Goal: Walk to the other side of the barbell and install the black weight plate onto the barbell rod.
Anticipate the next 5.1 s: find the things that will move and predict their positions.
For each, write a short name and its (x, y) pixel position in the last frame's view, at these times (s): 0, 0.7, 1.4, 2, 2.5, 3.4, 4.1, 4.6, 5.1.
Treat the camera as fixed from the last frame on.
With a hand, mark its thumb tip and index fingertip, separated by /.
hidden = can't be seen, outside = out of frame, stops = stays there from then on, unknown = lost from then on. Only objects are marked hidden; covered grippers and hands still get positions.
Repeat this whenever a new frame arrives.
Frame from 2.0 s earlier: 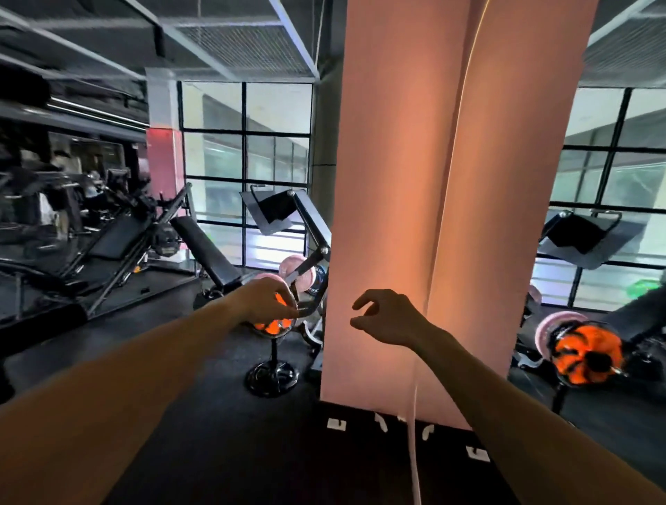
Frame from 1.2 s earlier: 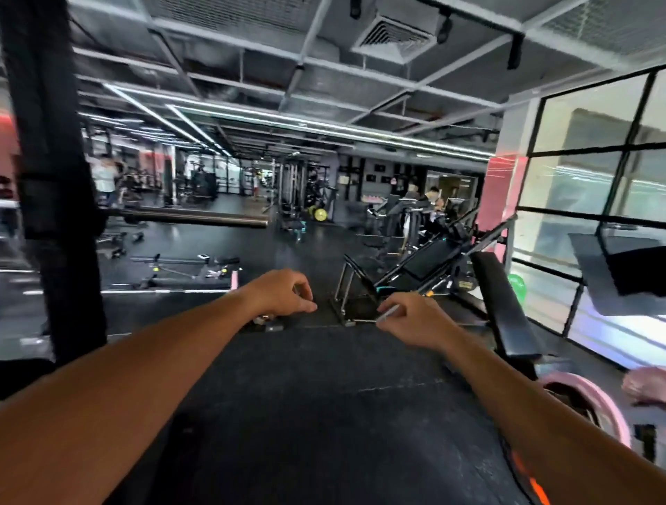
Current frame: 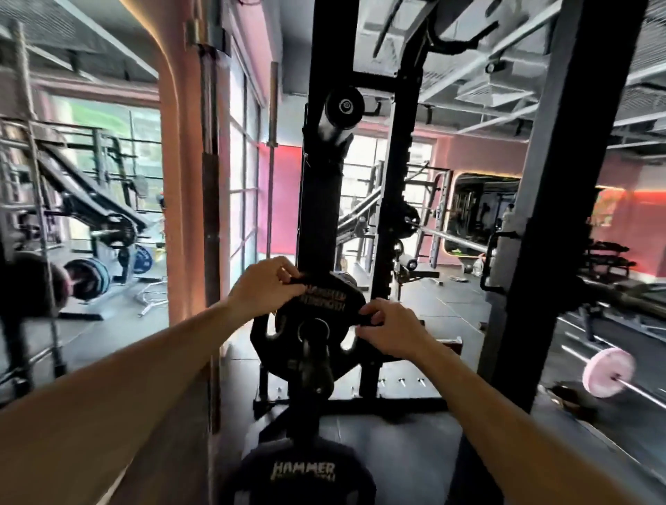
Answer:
black Hammer Strength 5 kg weight plate: (314, 328) (312, 346) (319, 383) (501, 469) outside outside outside outside (643, 315)
left hand: (305, 291)/(296, 280) (299, 289)/(278, 321) (297, 320)/(270, 354) (507, 376)/(439, 413) unknown
right hand: (357, 326)/(361, 307) (343, 323)/(346, 327) (357, 348)/(362, 370) (638, 444)/(659, 500) unknown

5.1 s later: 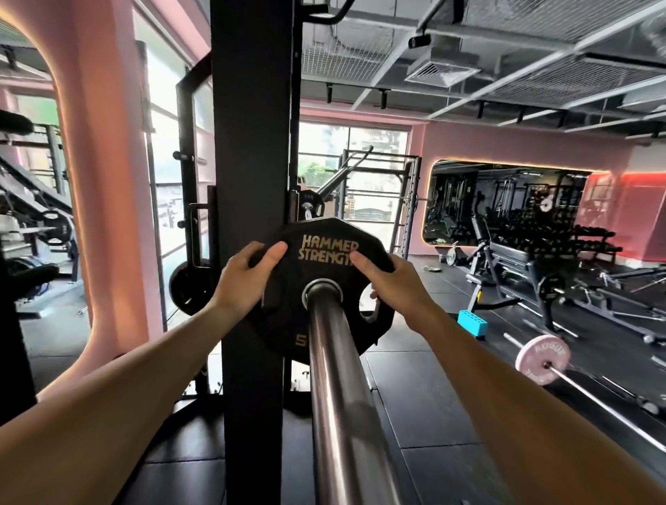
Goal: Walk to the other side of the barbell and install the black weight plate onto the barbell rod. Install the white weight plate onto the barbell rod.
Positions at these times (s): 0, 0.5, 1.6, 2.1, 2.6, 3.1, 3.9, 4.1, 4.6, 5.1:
black Hammer Strength 5 kg weight plate: (324, 293) (320, 283) (323, 276) stops
left hand: (280, 245)/(279, 265) (282, 254)/(273, 254) outside outside outside outside outside outside outside outside
right hand: (351, 255)/(358, 268) (349, 261)/(363, 256) outside outside outside outside outside outside outside outside/(435, 502)

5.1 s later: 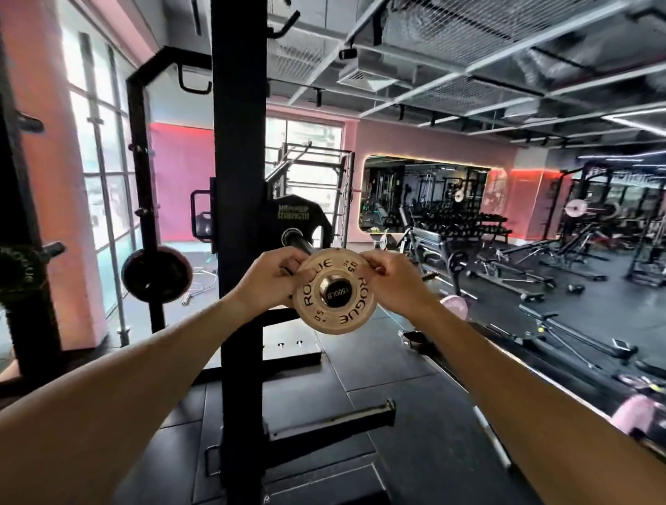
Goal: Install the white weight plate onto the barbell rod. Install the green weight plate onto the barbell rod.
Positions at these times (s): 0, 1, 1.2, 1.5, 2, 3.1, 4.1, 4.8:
small white Rogue weight plate: (335, 292) (307, 259) (303, 252) (294, 241) stops
small green Rogue weight plate: (15, 273) (15, 273) (15, 273) (15, 273) (15, 273) (15, 273) (15, 273) outside
left hand: (312, 274)/(313, 267) (294, 245)/(289, 244) (288, 239)/(279, 236) (275, 235)/(270, 236) (278, 231)/(277, 228) outside outside outside
right hand: (360, 267)/(350, 263) (327, 242)/(325, 235) (317, 235)/(317, 231) (307, 230)/(312, 226) (311, 223)/(312, 220) outside outside/(4, 272) (0, 268)/(14, 259)

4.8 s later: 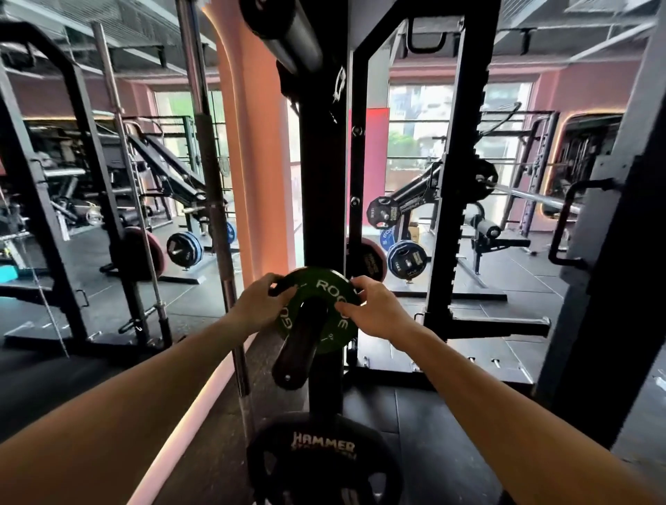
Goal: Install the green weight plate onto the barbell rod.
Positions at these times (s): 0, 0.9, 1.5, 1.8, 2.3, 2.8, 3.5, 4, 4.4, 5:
small green Rogue weight plate: (315, 309) outside hidden hidden hidden outside outside outside outside outside
left hand: (294, 288)/(289, 285) outside unknown

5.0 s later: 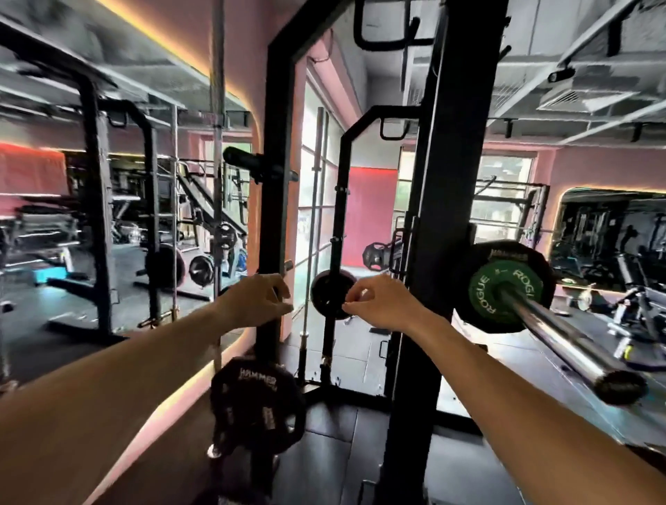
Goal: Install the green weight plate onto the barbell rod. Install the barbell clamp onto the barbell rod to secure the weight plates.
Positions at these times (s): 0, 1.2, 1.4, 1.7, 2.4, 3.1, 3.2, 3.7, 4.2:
black barbell clamp: (271, 170) (271, 170) (271, 170) (271, 170) (236, 158) (276, 231) (301, 245) (561, 360) (622, 390)
left hand: (287, 312)/(282, 303) (214, 231)/(215, 215) (229, 207)/(230, 193) (252, 185)/(249, 164) (224, 179)/(221, 149) (252, 223)/(259, 221) (281, 243)/(291, 239) (526, 349)/(533, 331) (602, 385)/(594, 359)
right hand: (341, 306)/(342, 305) (238, 228)/(248, 217) (253, 206)/(263, 192) (264, 188)/(277, 164) (228, 177)/(243, 149) (266, 258)/(284, 213) (300, 280)/(316, 231) (602, 414)/(593, 329) (665, 432)/(656, 364)

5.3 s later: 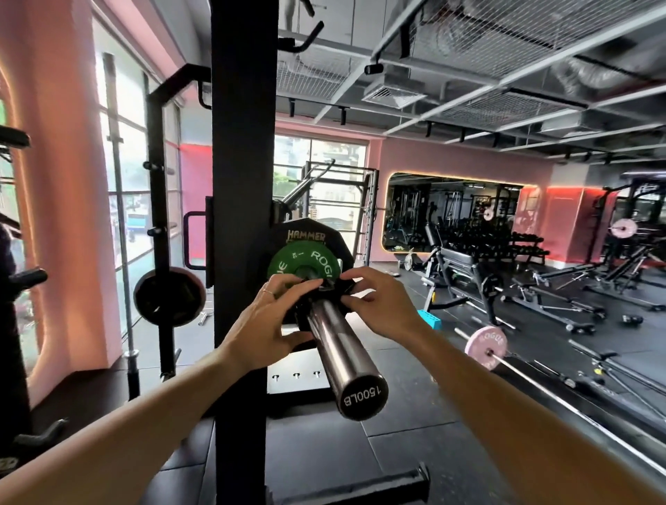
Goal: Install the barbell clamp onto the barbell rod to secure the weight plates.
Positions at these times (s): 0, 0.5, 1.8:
black barbell clamp: (319, 303) (312, 282) (311, 279)
left hand: (313, 334)/(318, 280) (303, 305)/(302, 264) (305, 294)/(300, 267)
right hand: (344, 301)/(339, 280) (340, 284)/(326, 261) (348, 278)/(336, 268)

